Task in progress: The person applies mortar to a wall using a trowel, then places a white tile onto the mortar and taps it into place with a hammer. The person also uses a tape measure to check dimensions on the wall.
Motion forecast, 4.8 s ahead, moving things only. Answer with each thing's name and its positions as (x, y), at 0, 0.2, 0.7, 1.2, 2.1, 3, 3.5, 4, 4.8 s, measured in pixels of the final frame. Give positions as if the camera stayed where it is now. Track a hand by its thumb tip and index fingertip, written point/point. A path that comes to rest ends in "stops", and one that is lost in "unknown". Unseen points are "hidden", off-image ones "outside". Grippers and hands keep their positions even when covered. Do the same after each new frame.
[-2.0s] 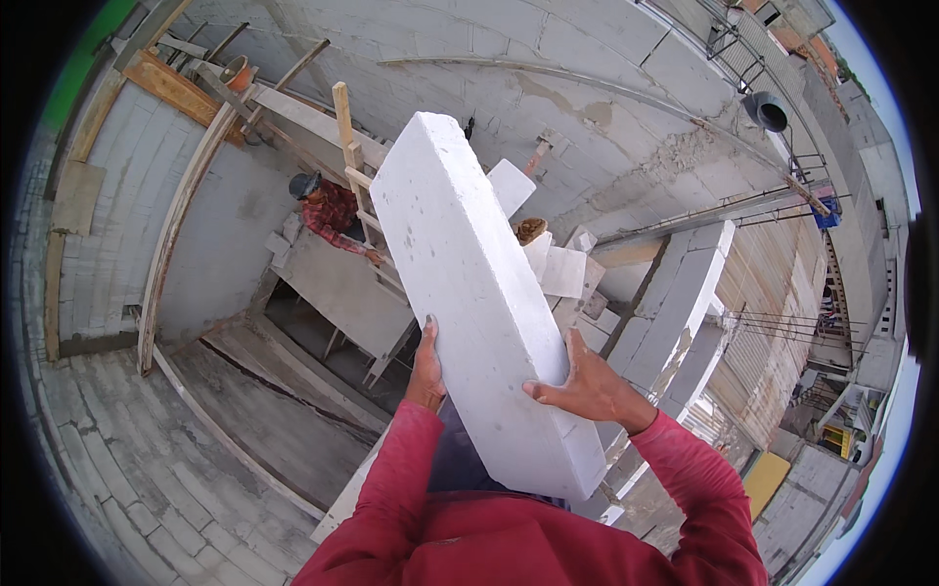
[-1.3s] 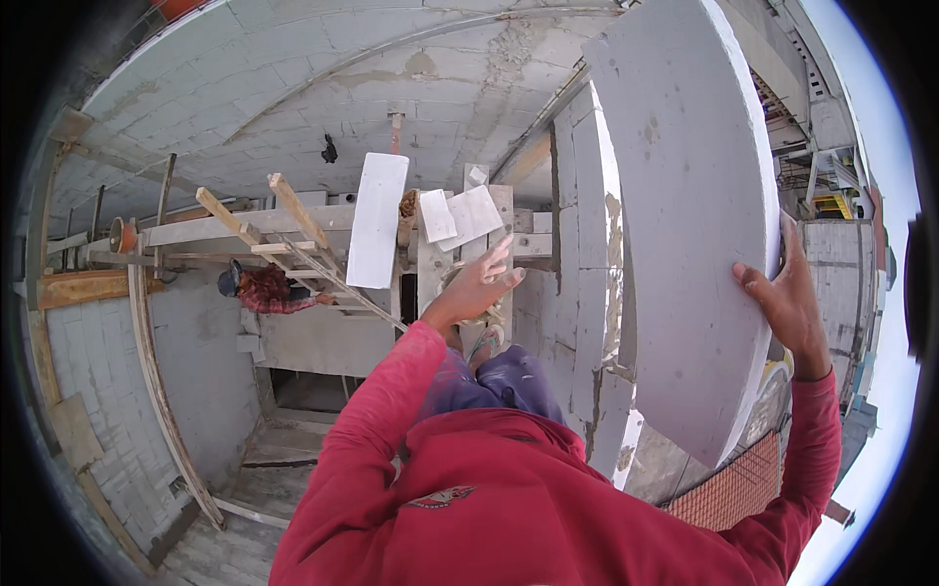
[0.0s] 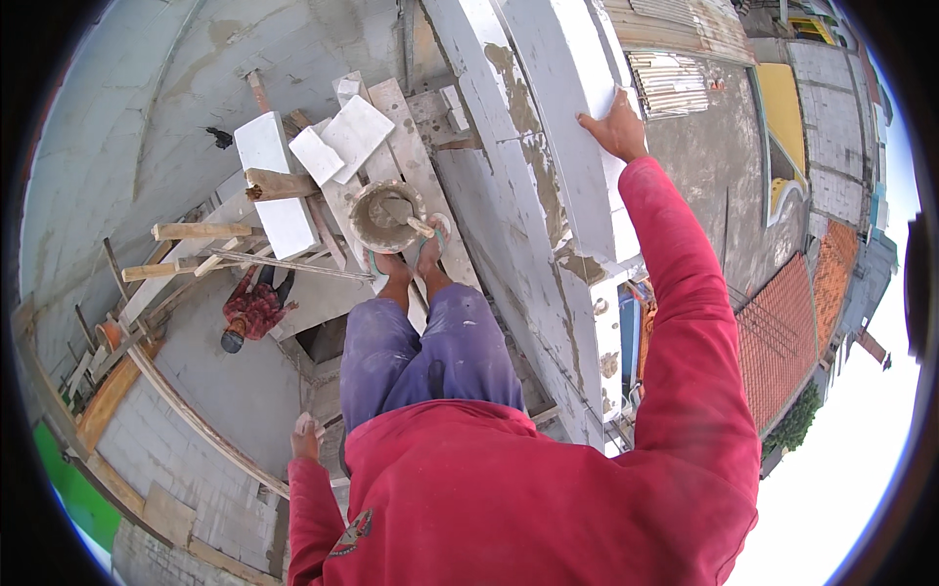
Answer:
large white block: (575, 125) (567, 136) (548, 129) (548, 131) (548, 132) (548, 134) (548, 135) (558, 160) (556, 153)
left hand: (309, 420)/(310, 413) (315, 418)/(315, 411) (317, 412)/(316, 405) (319, 410)/(317, 402) (324, 397)/(323, 389) (316, 377)/(313, 369) (312, 368)/(311, 361) (419, 207)/(412, 192) (570, 175)/(523, 133)
right hand: (579, 118)/(620, 88) (569, 123)/(611, 96) (556, 146)/(597, 116) (554, 152)/(593, 121) (550, 153)/(588, 119) (548, 153)/(587, 120) (546, 153)/(585, 120) (585, 198)/(593, 185) (580, 201)/(590, 190)

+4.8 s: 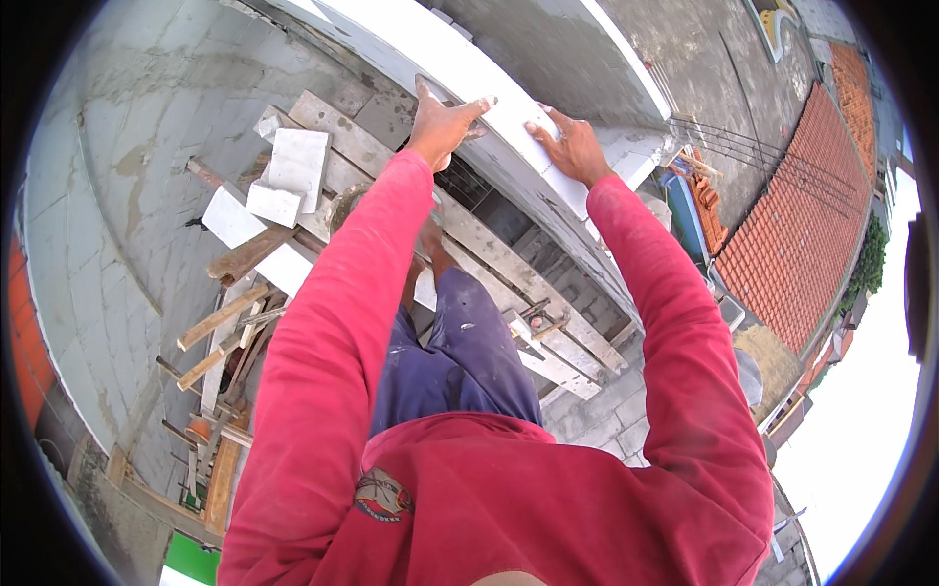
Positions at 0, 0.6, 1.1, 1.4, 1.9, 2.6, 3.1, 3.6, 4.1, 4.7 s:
large white block: (469, 85) (464, 80) (465, 85) (465, 80) (472, 96) (481, 112) (486, 111) (508, 114) (546, 149) (546, 149)
left hand: (492, 105)/(422, 85) (493, 107)/(422, 85) (493, 106)/(424, 86) (491, 105)/(418, 86) (490, 107)/(415, 85) (491, 106)/(414, 83) (500, 117)/(454, 51) (504, 156)/(553, 114) (532, 173)/(564, 116) (535, 179)/(563, 129)
right hand: (528, 126)/(539, 104) (529, 125)/(544, 102) (530, 125)/(545, 108) (547, 109)/(557, 99) (614, 137)/(604, 164) (616, 144)/(603, 165) (574, 318)/(573, 314) (546, 326)/(554, 325) (551, 322)/(558, 328) (558, 340)/(558, 347)

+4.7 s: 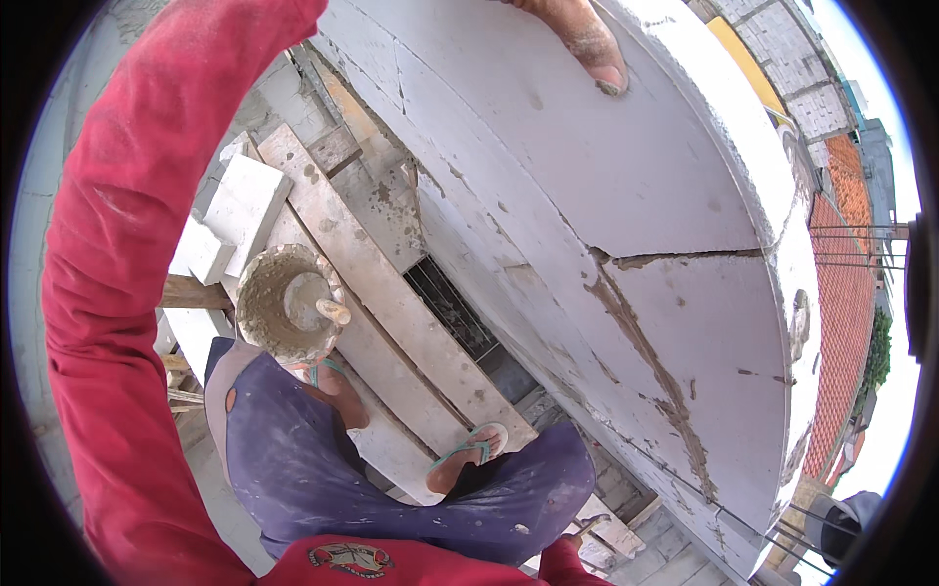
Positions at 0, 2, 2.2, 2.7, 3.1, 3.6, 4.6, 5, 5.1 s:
large white block: (616, 132) outside outside outside outside outside outside stops
wooden-handled claw hammer: hidden outside outside outside outside outside hidden hidden (906, 249)
left hand: (621, 92)/outside outside/(393, 7) outside/(397, 8) unknown
right hand: (562, 528)/(562, 537) outside outside outside outside outside unknown

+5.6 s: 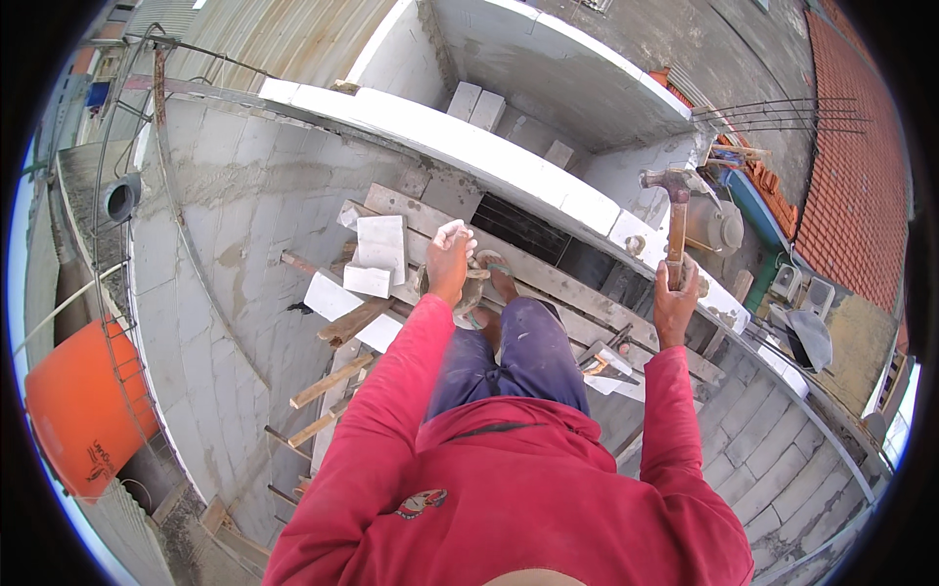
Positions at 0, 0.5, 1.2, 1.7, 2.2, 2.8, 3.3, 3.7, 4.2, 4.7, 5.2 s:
wooden-handled claw hammer: (676, 227) (633, 217) (602, 196) (605, 190) (611, 210) stops
left hand: (463, 229)/(462, 224) (372, 359)/(370, 354) (393, 403)/(388, 397) (401, 402)/(397, 395) (435, 413)/(433, 406) (483, 372)/(485, 368) (489, 363)/(490, 361) (481, 368)/(481, 364) (472, 384)/(467, 377) (482, 379)/(471, 369) (535, 322)/(530, 306)
right hand: (663, 263)/(677, 252) (649, 253)/(660, 239) (623, 226)/(631, 203) (622, 220)/(631, 192) (634, 200)/(646, 174) (521, 305)/(523, 292) (579, 323)/(592, 312) (578, 335)/(592, 336) (589, 354)/(594, 355) (612, 380)/(610, 374) (617, 350)/(629, 347)

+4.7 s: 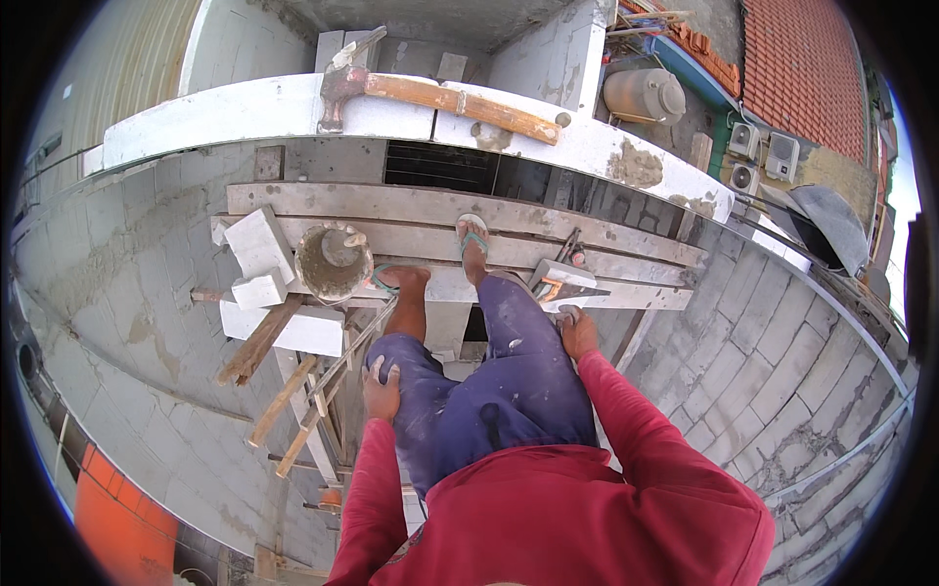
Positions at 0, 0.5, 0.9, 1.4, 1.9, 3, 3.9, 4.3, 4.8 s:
tape measure with yellow blade: (578, 258) (578, 258) hidden hidden hidden (613, 321) (601, 303) (498, 351) (484, 328)
left hand: (395, 369)/(381, 359) (424, 284)/(412, 264) (464, 170)/(466, 153) (419, 128)/(381, 118) (402, 101)/(368, 106) (452, 188)/(416, 150) (568, 331)/(568, 316) (492, 390)/(499, 367) (237, 420)/(233, 406)
right hand: (564, 316)/(561, 309) (567, 267)/(582, 259) (579, 253)/(593, 248) (570, 233)/(583, 228) (602, 244)/(614, 237) (609, 329)/(615, 319) (652, 317)/(626, 300) (531, 428)/(529, 348) (489, 369)/(460, 333)

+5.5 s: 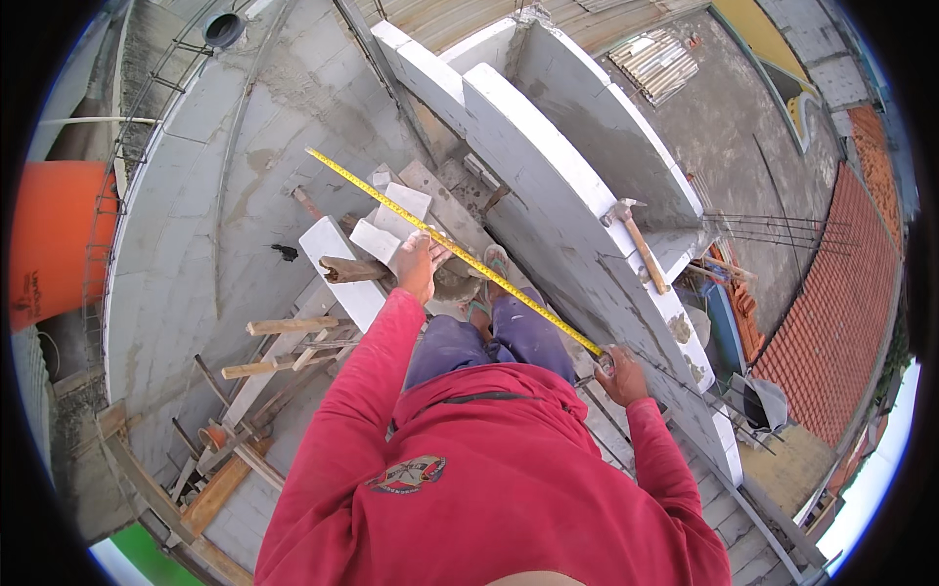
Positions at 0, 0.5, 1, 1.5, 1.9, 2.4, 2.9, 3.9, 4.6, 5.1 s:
tape measure with yellow blade: (606, 362) (563, 340) (563, 323) (563, 334) (584, 322) (599, 321) (623, 334) (589, 277) (571, 240) (572, 239)
left hand: (421, 231)/(426, 226) (339, 244)/(344, 244) (342, 240)/(346, 240) (332, 238)/(334, 240) (352, 208)/(357, 208) (393, 208)/(398, 210) (395, 179)/(399, 180) (481, 142)/(481, 143) (469, 123)/(472, 123) (489, 136)/(489, 135)
right hand: (596, 370)/(605, 348) (551, 359)/(554, 334) (552, 345)/(553, 323) (551, 351)/(551, 330) (570, 351)/(573, 332) (591, 350)/(591, 328) (609, 369)/(613, 349) (582, 291)/(595, 279) (568, 254)/(578, 242) (569, 250)/(581, 240)

